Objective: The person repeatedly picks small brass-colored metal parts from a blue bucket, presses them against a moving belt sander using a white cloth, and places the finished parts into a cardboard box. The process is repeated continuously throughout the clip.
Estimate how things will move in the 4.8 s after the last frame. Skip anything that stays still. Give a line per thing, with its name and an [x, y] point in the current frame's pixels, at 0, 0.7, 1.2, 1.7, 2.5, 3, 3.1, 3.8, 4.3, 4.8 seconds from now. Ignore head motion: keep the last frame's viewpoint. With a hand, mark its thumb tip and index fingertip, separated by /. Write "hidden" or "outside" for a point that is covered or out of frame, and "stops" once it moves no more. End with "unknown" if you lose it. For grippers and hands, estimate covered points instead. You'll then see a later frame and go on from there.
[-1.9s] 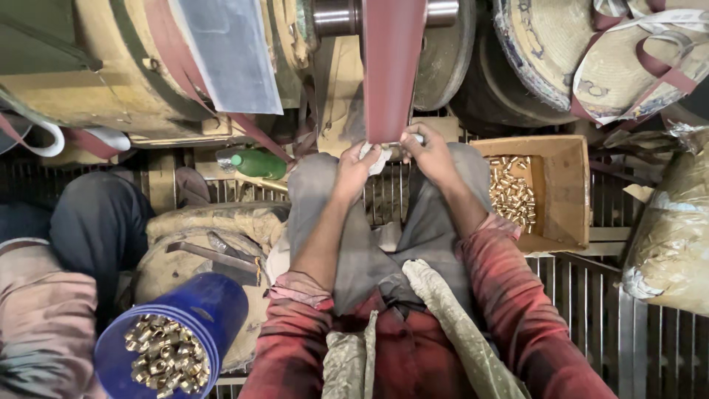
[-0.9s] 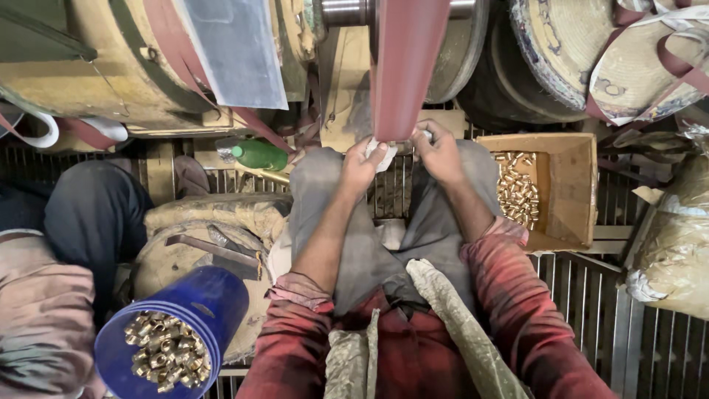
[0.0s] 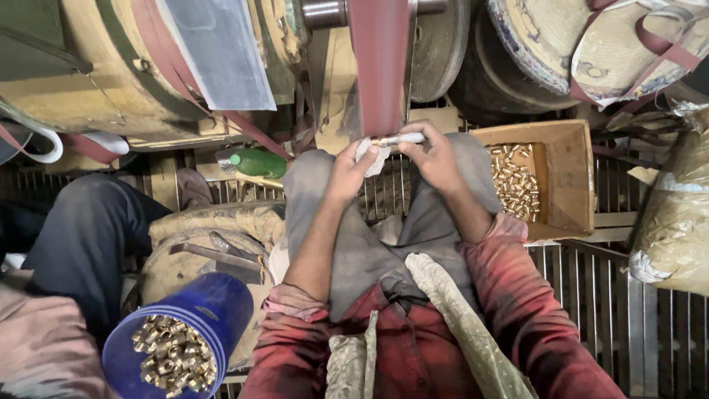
white cloth: [374, 160] [376, 155] [371, 161] [307, 210] [275, 246] [251, 273] [293, 257] [324, 248] [287, 225] [363, 198]
metal holder rod with white handle: [408, 139] [413, 130] [402, 144] [496, 162] [545, 171] [425, 183] [367, 225] [336, 238] [393, 203] [416, 193]
small brass fitting: [383, 142] [384, 141] [380, 145] [504, 151] hidden hidden hidden hidden hidden hidden
small brass fitting: hidden hidden hidden hidden hidden [269, 260] [305, 251] [328, 242] [376, 193] [385, 193]
left hand: [375, 148]/[379, 141] [377, 138]/[380, 132] [375, 151]/[376, 143] [312, 213]/[307, 192] [211, 332]/[200, 328] [268, 277]/[260, 258] [307, 263]/[297, 244] [327, 255]/[325, 239] [304, 227]/[279, 206] [373, 203]/[366, 183]
right hand: [401, 144]/[403, 134] [403, 122]/[399, 131] [398, 133]/[396, 142] [498, 168]/[496, 168] [528, 170]/[529, 174] [422, 199]/[424, 176] [366, 239]/[362, 218] [341, 245]/[339, 230] [394, 199]/[385, 195] [406, 202]/[402, 185]

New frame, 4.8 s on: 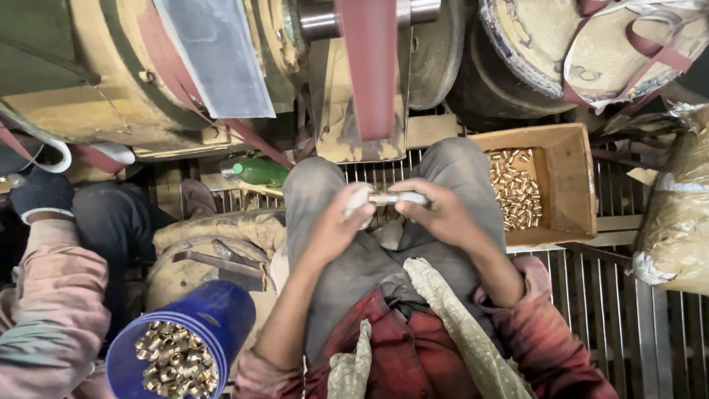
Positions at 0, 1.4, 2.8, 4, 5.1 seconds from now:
white cloth: [358, 204] [364, 167] [369, 169] [372, 160] [372, 160]
metal holder rod with white handle: [409, 198] [409, 152] [403, 148] [405, 136] [408, 136]
small brass fitting: [379, 198] [381, 156] [378, 153] [381, 146] [380, 147]
left hand: [367, 209]/[362, 189] [371, 159]/[372, 151] [371, 159]/[375, 151] [373, 145]/[376, 137] [373, 145]/[376, 138]
right hand: [399, 207]/[395, 191] [401, 150]/[399, 153] [397, 154]/[397, 144] [398, 123]/[395, 136] [395, 133]/[395, 136]

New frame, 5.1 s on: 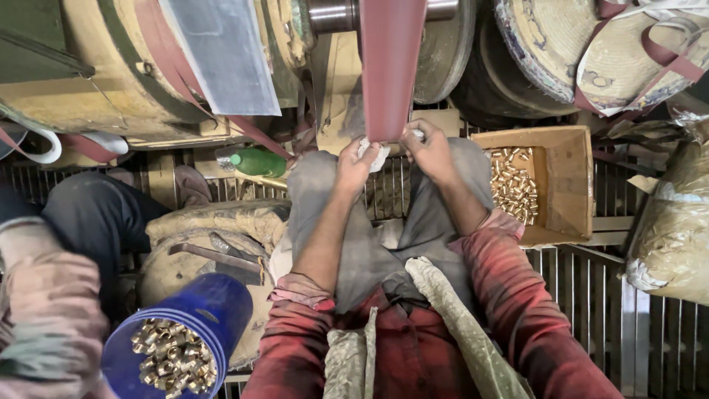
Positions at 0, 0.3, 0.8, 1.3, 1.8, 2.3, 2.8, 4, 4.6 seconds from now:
white cloth: [377, 157] [376, 156] [376, 158] [379, 203] [167, 300] [189, 297] [213, 293] [328, 261] [350, 241]
metal holder rod with white handle: [414, 134] [414, 134] [404, 141] [430, 198] [498, 184] [556, 172] [460, 179] [369, 247] [372, 229]
small brass fitting: [385, 144] [386, 144] [386, 143] [421, 188] hidden hidden hidden hidden hidden
small brass fitting: hidden hidden hidden hidden hidden hidden [234, 278] [335, 253] [357, 224]
left hand: [378, 142]/[381, 134] [379, 140]/[382, 133] [378, 143]/[382, 138] [385, 204]/[387, 183] [180, 294]/[168, 287] [204, 324]/[196, 309] [231, 289]/[225, 273] [338, 262]/[327, 247] [348, 225]/[355, 214]
right hand: [402, 131]/[401, 133] [405, 126]/[402, 134] [407, 119]/[404, 143] [417, 199]/[420, 181] [539, 173]/[537, 176] [538, 170]/[539, 169] [455, 194]/[456, 171] [366, 251]/[359, 240] [372, 234]/[370, 226]

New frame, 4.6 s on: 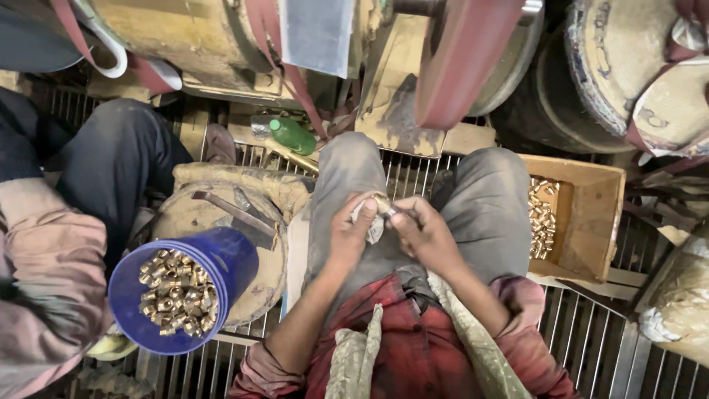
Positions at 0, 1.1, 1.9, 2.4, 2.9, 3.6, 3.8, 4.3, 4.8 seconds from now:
white cloth: [371, 219] [407, 165] [413, 150] [407, 157] [414, 153] [411, 159] [413, 154] [414, 152] [409, 158]
metal holder rod with white handle: [395, 214] [450, 160] [451, 135] [445, 147] [453, 139] [450, 148] [449, 141] [454, 139] [447, 147]
small brass fitting: [382, 205] [421, 159] [424, 138] stops
left hand: [374, 203]/[382, 195] [416, 164]/[417, 155] [419, 135]/[423, 134] [413, 146]/[415, 150] [418, 139]/[424, 139] [413, 153]/[420, 145] [418, 142]/[424, 142] [418, 138]/[424, 134] [414, 147]/[417, 142]
right hand: [395, 218]/[393, 211] [444, 166]/[444, 153] [442, 134]/[440, 130] [442, 151]/[440, 146] [444, 134]/[443, 137] [445, 155]/[449, 143] [443, 144]/[447, 137] [449, 131]/[442, 138] [447, 137]/[442, 143]

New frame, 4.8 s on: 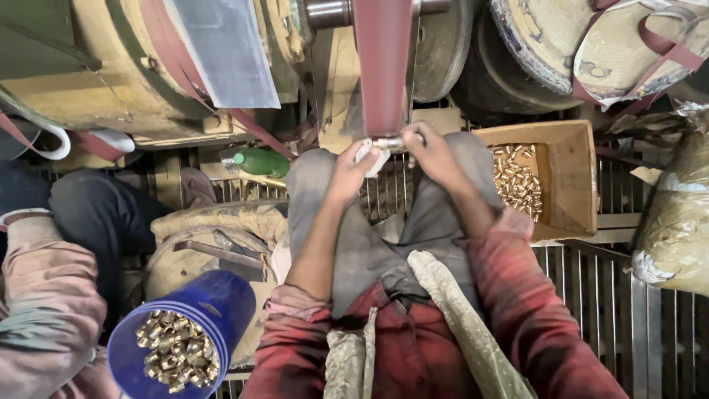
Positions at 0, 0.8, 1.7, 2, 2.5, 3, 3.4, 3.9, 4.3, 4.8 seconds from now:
white cloth: [374, 160] [381, 152] [371, 178] [370, 197] [179, 294] [184, 312] [236, 264] [352, 214] [371, 199] [376, 155]
metal holder rod with white handle: [408, 141] [415, 131] [410, 180] [410, 193] [485, 174] [547, 158] [398, 200] [384, 211] [399, 199] [408, 136]
small brass fitting: [384, 143] [389, 139] [384, 168] [403, 182] hidden hidden hidden hidden hidden hidden
small brass fitting: hidden hidden hidden hidden hidden hidden [243, 241] [373, 206] [384, 194] [382, 140]
left hand: [376, 149]/[379, 142] [380, 138]/[386, 133] [374, 175]/[380, 156] [372, 197]/[376, 179] [191, 285]/[187, 282] [191, 305]/[181, 306] [235, 256]/[234, 240] [368, 209]/[369, 195] [377, 196]/[374, 178] [379, 146]/[383, 145]
right hand: [405, 132]/[403, 138] [405, 126]/[403, 132] [397, 185]/[406, 169] [412, 192]/[410, 179] [538, 173]/[539, 181] [536, 169]/[536, 167] [395, 212]/[396, 188] [385, 217]/[377, 210] [405, 199]/[397, 197] [404, 139]/[402, 134]

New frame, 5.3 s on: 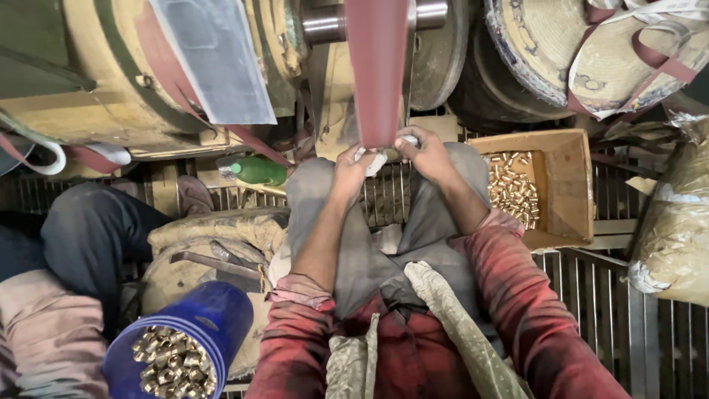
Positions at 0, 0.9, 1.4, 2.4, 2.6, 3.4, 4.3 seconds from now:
white cloth: [373, 163] [375, 168] [375, 164] [376, 165] [377, 164] [370, 181] [373, 167]
metal holder rod with white handle: [407, 141] [405, 148] [408, 140] [406, 145] [410, 143] [398, 165] [406, 150]
small brass fitting: [381, 150] [381, 152] [381, 150] [381, 151] [383, 151] [380, 165] [381, 154]
left hand: [376, 150]/[380, 144] [374, 155]/[380, 154] [376, 150]/[380, 145] [376, 155]/[380, 148] [376, 153]/[382, 147] [374, 178]/[373, 168] [375, 160]/[381, 156]
right hand: [397, 141]/[395, 139] [403, 146]/[401, 147] [398, 139]/[397, 140] [400, 145]/[399, 142] [401, 140]/[399, 143] [407, 152]/[401, 160] [400, 158]/[401, 146]

